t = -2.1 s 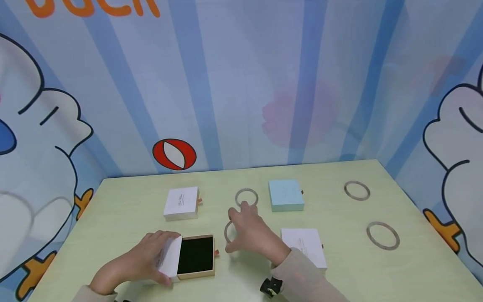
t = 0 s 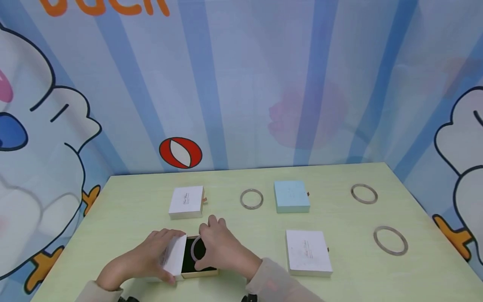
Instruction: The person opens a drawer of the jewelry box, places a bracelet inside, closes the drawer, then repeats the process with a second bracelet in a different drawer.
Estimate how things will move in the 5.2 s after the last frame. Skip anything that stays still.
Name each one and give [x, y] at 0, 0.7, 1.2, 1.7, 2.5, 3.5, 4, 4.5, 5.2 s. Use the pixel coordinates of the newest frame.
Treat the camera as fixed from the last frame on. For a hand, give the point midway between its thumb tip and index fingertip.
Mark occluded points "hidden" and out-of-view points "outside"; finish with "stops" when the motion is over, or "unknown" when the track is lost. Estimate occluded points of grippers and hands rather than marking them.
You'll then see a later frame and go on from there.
silver bangle bracelet: [200, 249] [196, 253] [195, 253] [193, 255] [192, 256] [197, 255] stops
right hand: [202, 245] [199, 248] [198, 247] [196, 249] [195, 251] [205, 233] [220, 233] [223, 238] [226, 242]

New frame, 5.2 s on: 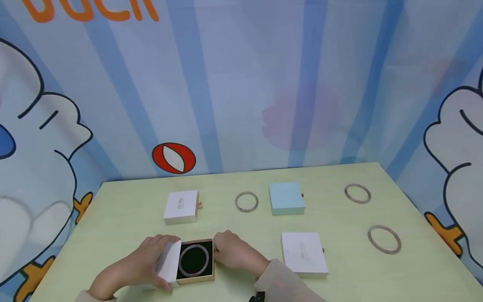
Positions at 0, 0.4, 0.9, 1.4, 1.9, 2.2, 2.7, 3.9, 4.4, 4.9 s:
right hand: [221, 246] [221, 247] [221, 248] [220, 248] [217, 250] [217, 249] [216, 250] [211, 250] stops

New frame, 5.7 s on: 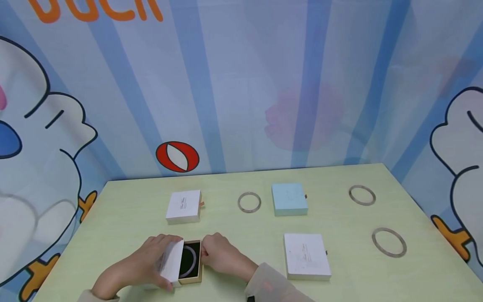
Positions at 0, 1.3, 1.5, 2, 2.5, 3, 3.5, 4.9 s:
right hand: [209, 251] [205, 251] [205, 251] [204, 251] [202, 252] [200, 252] [198, 252] [191, 254]

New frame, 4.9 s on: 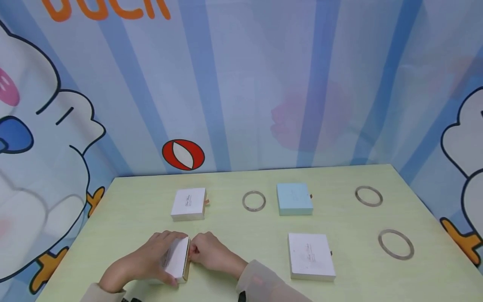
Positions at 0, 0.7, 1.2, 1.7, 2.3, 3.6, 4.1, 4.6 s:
left hand: [188, 250] [189, 250] [190, 249] [195, 235] [197, 218] [203, 197] stops
right hand: [196, 250] [194, 251] [197, 240] [205, 221] [208, 209] [208, 199] stops

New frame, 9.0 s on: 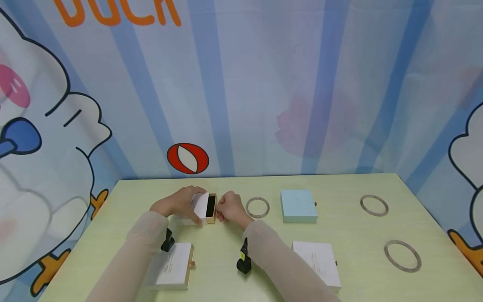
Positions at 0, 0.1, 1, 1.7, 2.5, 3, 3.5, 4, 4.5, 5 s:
right hand: [219, 205] [219, 205] [222, 204] [227, 204] [228, 204] [229, 204] [229, 204] [231, 204] stops

